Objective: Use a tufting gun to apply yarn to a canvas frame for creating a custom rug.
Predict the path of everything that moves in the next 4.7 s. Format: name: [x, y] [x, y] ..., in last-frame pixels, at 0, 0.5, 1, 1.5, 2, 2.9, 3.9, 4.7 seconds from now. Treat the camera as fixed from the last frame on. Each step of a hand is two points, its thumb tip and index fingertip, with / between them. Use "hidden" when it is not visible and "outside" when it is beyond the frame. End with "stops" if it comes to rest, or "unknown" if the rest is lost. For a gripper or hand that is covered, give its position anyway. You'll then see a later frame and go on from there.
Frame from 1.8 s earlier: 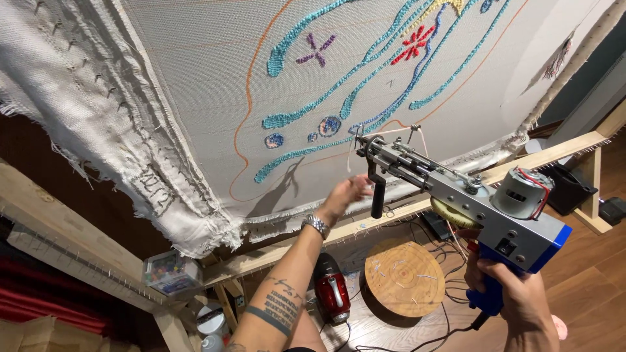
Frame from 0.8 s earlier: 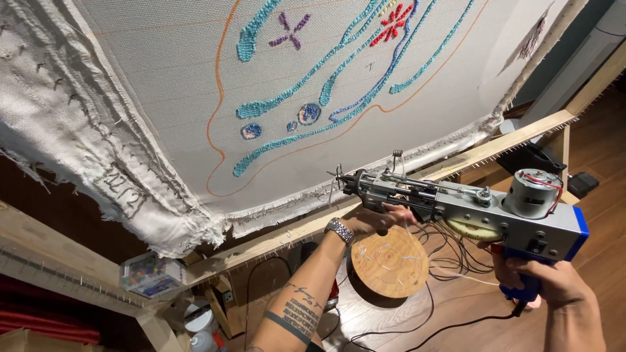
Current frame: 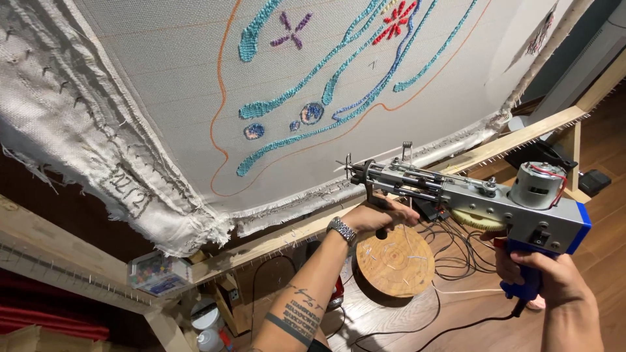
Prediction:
blue and silver tufting gun: [489, 205] [484, 204] [481, 203] [479, 203] [449, 192] [405, 177] [430, 185] [453, 176]
pale pink yarn strand: [407, 235] [408, 231] [407, 230] [406, 233] [389, 215] [389, 211] [384, 209] [422, 218]
left hand: [412, 214]/[415, 221] [405, 208]/[416, 203] [410, 204]/[418, 203] [406, 204]/[397, 212] [378, 173]/[365, 184] [348, 164]/[349, 165] [380, 179]/[372, 185] [414, 182]/[405, 181]
right hand: [514, 257]/[490, 243] [500, 252]/[485, 246] [498, 252]/[477, 242] [498, 252]/[475, 239] [451, 239]/[439, 224] [401, 217]/[403, 223] [470, 251]/[451, 226] [464, 215]/[437, 214]

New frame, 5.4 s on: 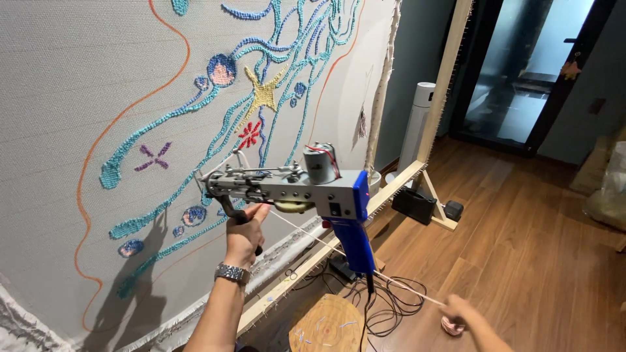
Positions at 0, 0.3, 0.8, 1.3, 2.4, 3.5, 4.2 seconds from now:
blue and silver tufting gun: [308, 194] [292, 207] [284, 228] [272, 233] [283, 246] [273, 248] [247, 247]
pale pink yarn strand: [391, 280] [398, 230] [285, 123] [244, 293] [245, 318] [238, 305] [234, 301]
left hand: [268, 206]/[267, 204] [259, 218]/[261, 218] [243, 242]/[245, 242] [225, 249]/[220, 248] [237, 260]/[235, 257] [229, 256]/[230, 257] [213, 251]/[212, 254]
right hand: [434, 304]/[443, 309] [441, 193]/[440, 186] [280, 79]/[265, 83] [313, 239]/[299, 227] [301, 285]/[304, 278] [278, 283]/[285, 281] [250, 286]/[256, 281]

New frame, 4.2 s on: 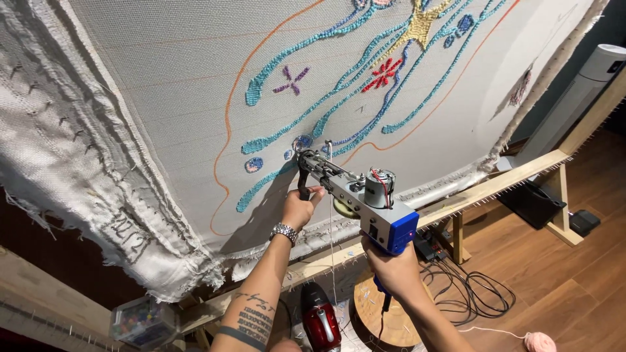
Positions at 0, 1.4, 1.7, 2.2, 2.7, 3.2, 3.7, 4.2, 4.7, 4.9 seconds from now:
blue and silver tufting gun: [362, 199] [359, 197] [366, 198] [356, 201] [360, 198] [379, 205] [432, 219] [443, 231] [437, 235] [433, 234]
pale pink yarn strand: [332, 244] [340, 251] [330, 253] [334, 254] [315, 224] [340, 252] [365, 261] [359, 268] stops
left hand: [324, 191]/[321, 192] [325, 185]/[323, 183] [328, 186]/[318, 170] [324, 181]/[319, 182] [325, 179]/[323, 176] [338, 192]/[333, 189] [369, 205]/[372, 209] [324, 179]/[337, 187] [319, 185]/[325, 187] [324, 205]/[324, 199]
right hand: [363, 243]/[369, 240] [361, 243]/[366, 245] [365, 241]/[370, 251] [355, 245]/[360, 246] [356, 239]/[360, 242] [374, 245]/[380, 249] [425, 265]/[433, 273] [431, 271]/[435, 277] [429, 275]/[424, 264] [429, 279]/[422, 267]

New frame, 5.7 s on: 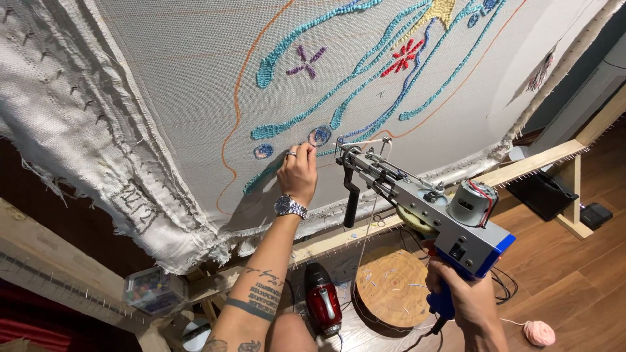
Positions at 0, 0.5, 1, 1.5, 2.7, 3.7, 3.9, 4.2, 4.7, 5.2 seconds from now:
blue and silver tufting gun: [439, 219] [435, 216] [433, 216] [439, 217] [440, 217] [420, 201] [417, 199] [403, 191] [376, 186] [372, 182]
pale pink yarn strand: [365, 244] [365, 244] [365, 244] [365, 244] [351, 244] [342, 235] [342, 234] [339, 227] [330, 229] [334, 223]
left hand: [313, 149]/[311, 150] [314, 146]/[312, 145] [324, 183]/[322, 178] [319, 147]/[315, 145] [374, 200]/[378, 205] [365, 197]/[366, 202] [363, 195]/[364, 201] [357, 184]/[360, 187] [336, 173]/[328, 173] [335, 166]/[326, 166]
right hand: [432, 260]/[427, 251] [430, 260]/[424, 248] [428, 261]/[422, 252] [431, 259]/[423, 246] [433, 260]/[428, 253] [415, 243]/[414, 239] [413, 241]/[413, 237] [400, 231]/[399, 225] [372, 222]/[373, 224] [371, 217]/[368, 216]

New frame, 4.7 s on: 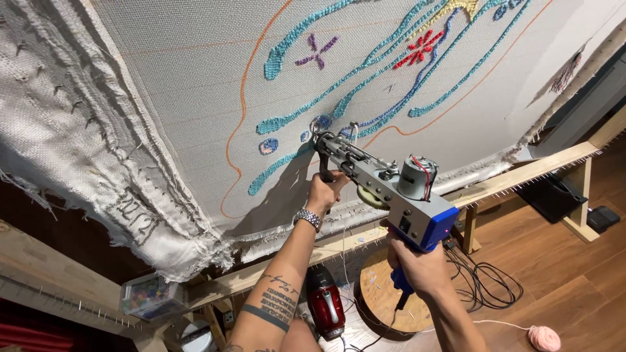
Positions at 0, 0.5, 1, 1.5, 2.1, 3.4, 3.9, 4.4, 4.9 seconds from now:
blue and silver tufting gun: [391, 195] [388, 191] [422, 205] [476, 228] [449, 216] [387, 200] [394, 197] [395, 200] [458, 220]
pale pink yarn strand: [343, 244] [348, 239] [366, 247] [380, 261] [364, 258] [351, 238] [373, 242] [365, 239] [383, 253]
left hand: [346, 177]/[338, 178] [346, 170]/[335, 170] [369, 185]/[356, 180] [397, 196]/[395, 208] [384, 198]/[389, 206] [346, 179]/[338, 177] [352, 175]/[349, 178] [355, 176]/[355, 178] [385, 206]/[391, 207]
right hand: [390, 238]/[390, 239] [389, 233]/[386, 231] [420, 251]/[424, 252] [466, 277]/[469, 276] [446, 267]/[444, 265] [381, 241]/[385, 254] [385, 238]/[386, 253] [387, 244]/[390, 256] [455, 272]/[458, 275]

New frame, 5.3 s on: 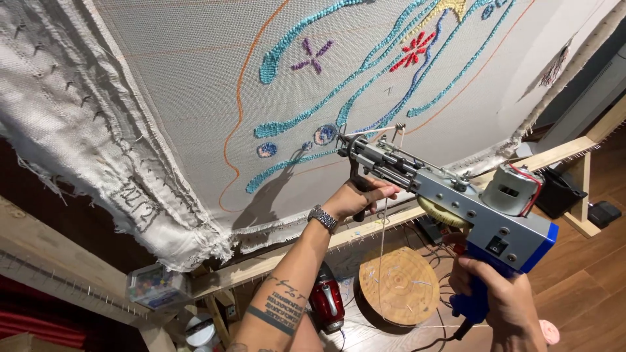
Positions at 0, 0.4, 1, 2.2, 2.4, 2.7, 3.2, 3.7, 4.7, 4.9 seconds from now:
blue and silver tufting gun: [471, 211] [465, 216] [458, 207] [427, 192] [408, 186] [374, 183] [382, 185] [385, 181] [394, 183] [419, 184]
pale pink yarn strand: [382, 244] [371, 249] [363, 248] [361, 233] [359, 234] [350, 227] [357, 212] [461, 249] stops
left hand: [393, 190]/[399, 192] [387, 199]/[390, 200] [379, 198]/[385, 200] [372, 183]/[372, 183] [366, 177]/[365, 180] [347, 171]/[344, 168] [344, 168]/[337, 158] [349, 164]/[347, 165] [353, 160]/[345, 165] [368, 169]/[368, 165]
right hand: [461, 260]/[461, 259] [461, 264]/[455, 259] [461, 257]/[461, 253] [421, 235]/[418, 231] [405, 229]/[413, 236] [378, 230]/[384, 233] [377, 226]/[378, 226] [383, 224]/[390, 228] [397, 228]/[403, 227] [416, 226]/[416, 225]

